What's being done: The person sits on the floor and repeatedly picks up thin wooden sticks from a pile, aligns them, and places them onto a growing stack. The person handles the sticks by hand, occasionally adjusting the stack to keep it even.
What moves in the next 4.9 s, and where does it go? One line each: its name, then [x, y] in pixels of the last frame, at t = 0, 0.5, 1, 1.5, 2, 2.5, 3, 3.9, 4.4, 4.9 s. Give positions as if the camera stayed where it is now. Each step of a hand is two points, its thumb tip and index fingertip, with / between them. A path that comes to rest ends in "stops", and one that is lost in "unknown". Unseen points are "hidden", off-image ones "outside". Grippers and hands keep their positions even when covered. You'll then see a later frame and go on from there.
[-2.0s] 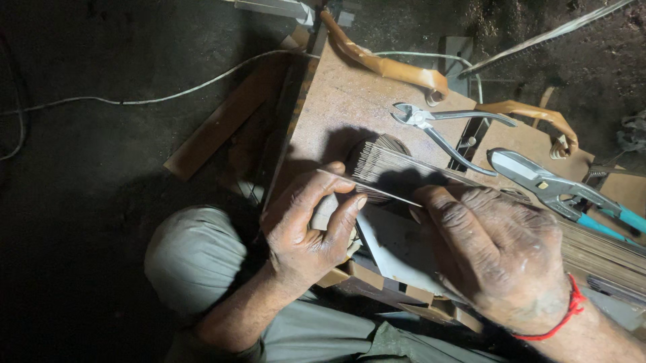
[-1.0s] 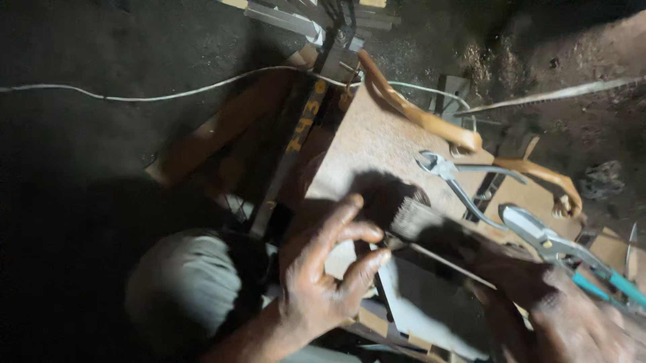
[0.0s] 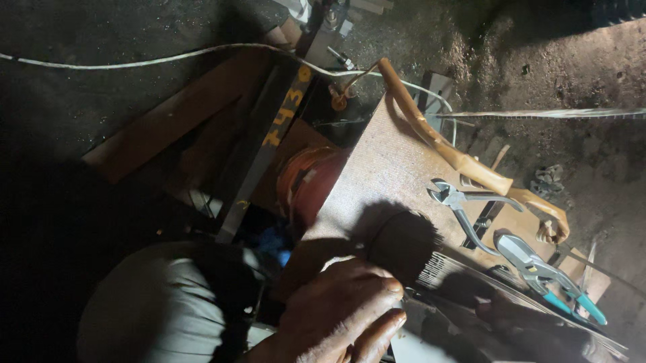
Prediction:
thin grey metal strip: [429, 311] [434, 307] [478, 343] [448, 308] [499, 331] [525, 342] [512, 334] [548, 350] [523, 326] [515, 325]
left hand: [402, 317]/[396, 289] [410, 328]/[397, 301] [425, 338]/[417, 254] [410, 314]/[373, 230] [422, 306]/[392, 269] [457, 318]/[420, 286] [456, 316]/[427, 294] [484, 334]/[486, 320] [470, 328]/[479, 314] [510, 328]/[481, 341]
right hand: [508, 353]/[522, 315] [497, 347]/[512, 314] [485, 328]/[498, 302] [482, 341]/[495, 305] [546, 345]/outside [578, 361]/outside [551, 346]/[584, 359] [587, 358]/outside [575, 360]/[580, 356] [569, 351]/[572, 358]

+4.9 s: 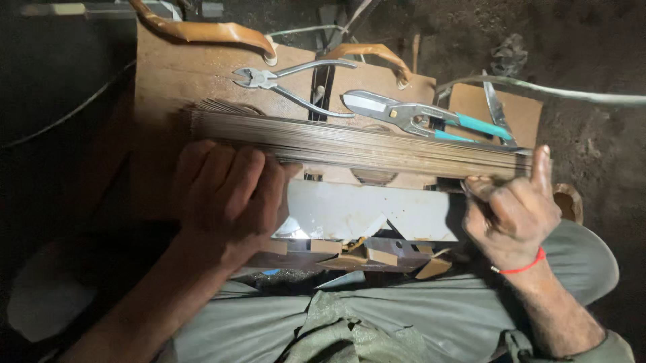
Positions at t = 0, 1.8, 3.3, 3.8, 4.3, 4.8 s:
thin grey metal strip: [358, 210] [361, 209] [516, 184] [510, 190] [529, 197] [529, 193]
left hand: [298, 158]/[266, 176] [315, 207]/[300, 145] [476, 200]/[550, 164] [498, 213]/[557, 168] [526, 228]/[573, 187] [523, 214]/[576, 182]
right hand: [474, 185]/[475, 188] [377, 244]/[374, 201] [528, 211]/[551, 192] [508, 209]/[529, 194] [507, 219]/[524, 195] [504, 220]/[521, 198]

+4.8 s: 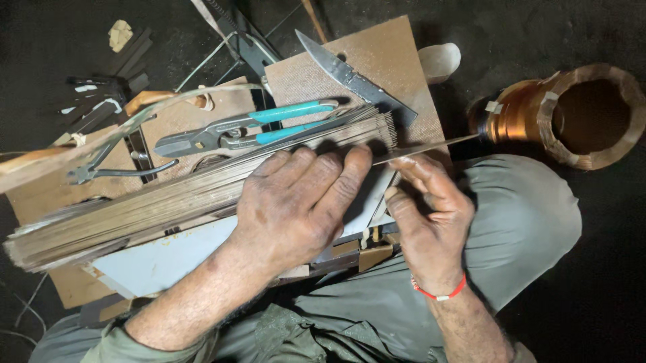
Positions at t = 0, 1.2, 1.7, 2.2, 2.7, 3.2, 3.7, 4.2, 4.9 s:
thin grey metal strip: [382, 159] [258, 208] [254, 218] [262, 211] [251, 224] [260, 221] hidden hidden hidden
thin grey metal strip: [192, 252] [192, 252] [192, 252] [192, 252] [192, 252] [192, 252] [192, 252] [236, 251] [195, 273]
left hand: [343, 199]/[363, 146] [182, 228]/[157, 227] [184, 233]/[161, 237] [203, 223]/[175, 224] [175, 251]/[177, 249] [195, 237]/[185, 242] [222, 263]/[198, 253] [241, 273]/[231, 216] [246, 278]/[219, 223]
right hand: [392, 192]/[401, 160] [415, 204]/[414, 188] [416, 211]/[411, 195] [413, 211]/[411, 191] [367, 221]/[360, 209] [334, 207]/[332, 217] [333, 221]/[335, 216] [285, 243]/[277, 214] [268, 258]/[249, 230]

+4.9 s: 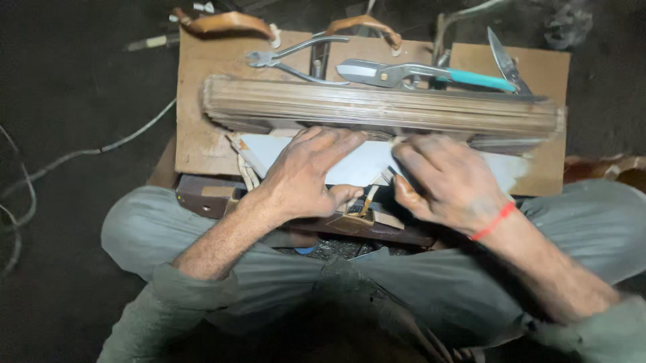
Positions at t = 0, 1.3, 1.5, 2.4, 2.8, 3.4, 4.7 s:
thin grey metal strip: [368, 159] [235, 102] [228, 106] [226, 108] [293, 116] [306, 120] [310, 127]
left hand: [356, 197]/[364, 136] [215, 144]/[160, 106] [208, 146]/[157, 108] [197, 131]/[165, 96] [173, 113]/[183, 103] [196, 116]/[186, 112] [200, 123]/[192, 128]
right hand: [399, 179]/[400, 147] [276, 112]/[258, 84] [264, 119]/[241, 88] [263, 125]/[231, 88] [400, 130]/[399, 112] [434, 124]/[444, 109] [412, 132]/[435, 127]

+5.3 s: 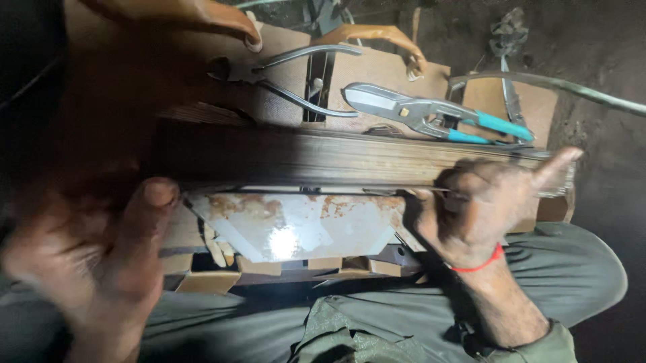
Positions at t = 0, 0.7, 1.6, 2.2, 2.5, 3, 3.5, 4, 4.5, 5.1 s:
thin grey metal strip: [323, 186] [358, 176] [360, 166] [367, 165] [365, 155] hidden hidden hidden hidden hidden
rust-stained metal strip: [308, 222] [308, 222] [308, 222] [308, 222] [308, 222] [413, 240] [412, 235] [473, 242] [501, 213] [552, 182]
left hand: [168, 187]/[135, 184] [245, 197]/[253, 180] [265, 191]/[264, 175] [277, 186]/[271, 165] [261, 177]/[255, 163] [367, 230]/[357, 196] [371, 247]/[368, 193] [426, 266]/[446, 218] [410, 217]/[452, 196] [505, 203]/[551, 170]
right hand: [424, 188]/[454, 185] [470, 197]/[472, 186] [454, 194]/[452, 177] [453, 205]/[450, 176] [450, 209]/[452, 178] [403, 245]/[413, 207] [406, 249]/[401, 214] [456, 272]/[473, 241] [536, 231]/[550, 222] [506, 203]/[528, 184]

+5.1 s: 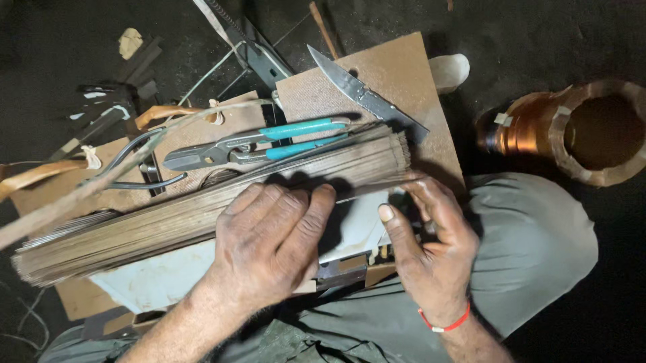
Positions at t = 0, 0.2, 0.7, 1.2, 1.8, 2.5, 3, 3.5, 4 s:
rust-stained metal strip: [348, 195] [346, 195] [377, 198] [396, 190] [289, 234] [289, 238] [286, 242] stops
left hand: [313, 232]/[325, 187] [315, 229]/[322, 184] [349, 231]/[359, 184] [368, 231]/[384, 180] [213, 257]/[190, 255] [197, 253]/[183, 247] [213, 257]/[188, 258] [218, 252]/[195, 259] [226, 256]/[198, 255]
right hand: [389, 211]/[411, 179] [387, 207]/[407, 183] [392, 205]/[404, 182] [398, 213]/[411, 186] [417, 244]/[413, 217] [418, 240]/[402, 227] [413, 234]/[399, 234] [400, 232]/[387, 234] [395, 236]/[386, 236]

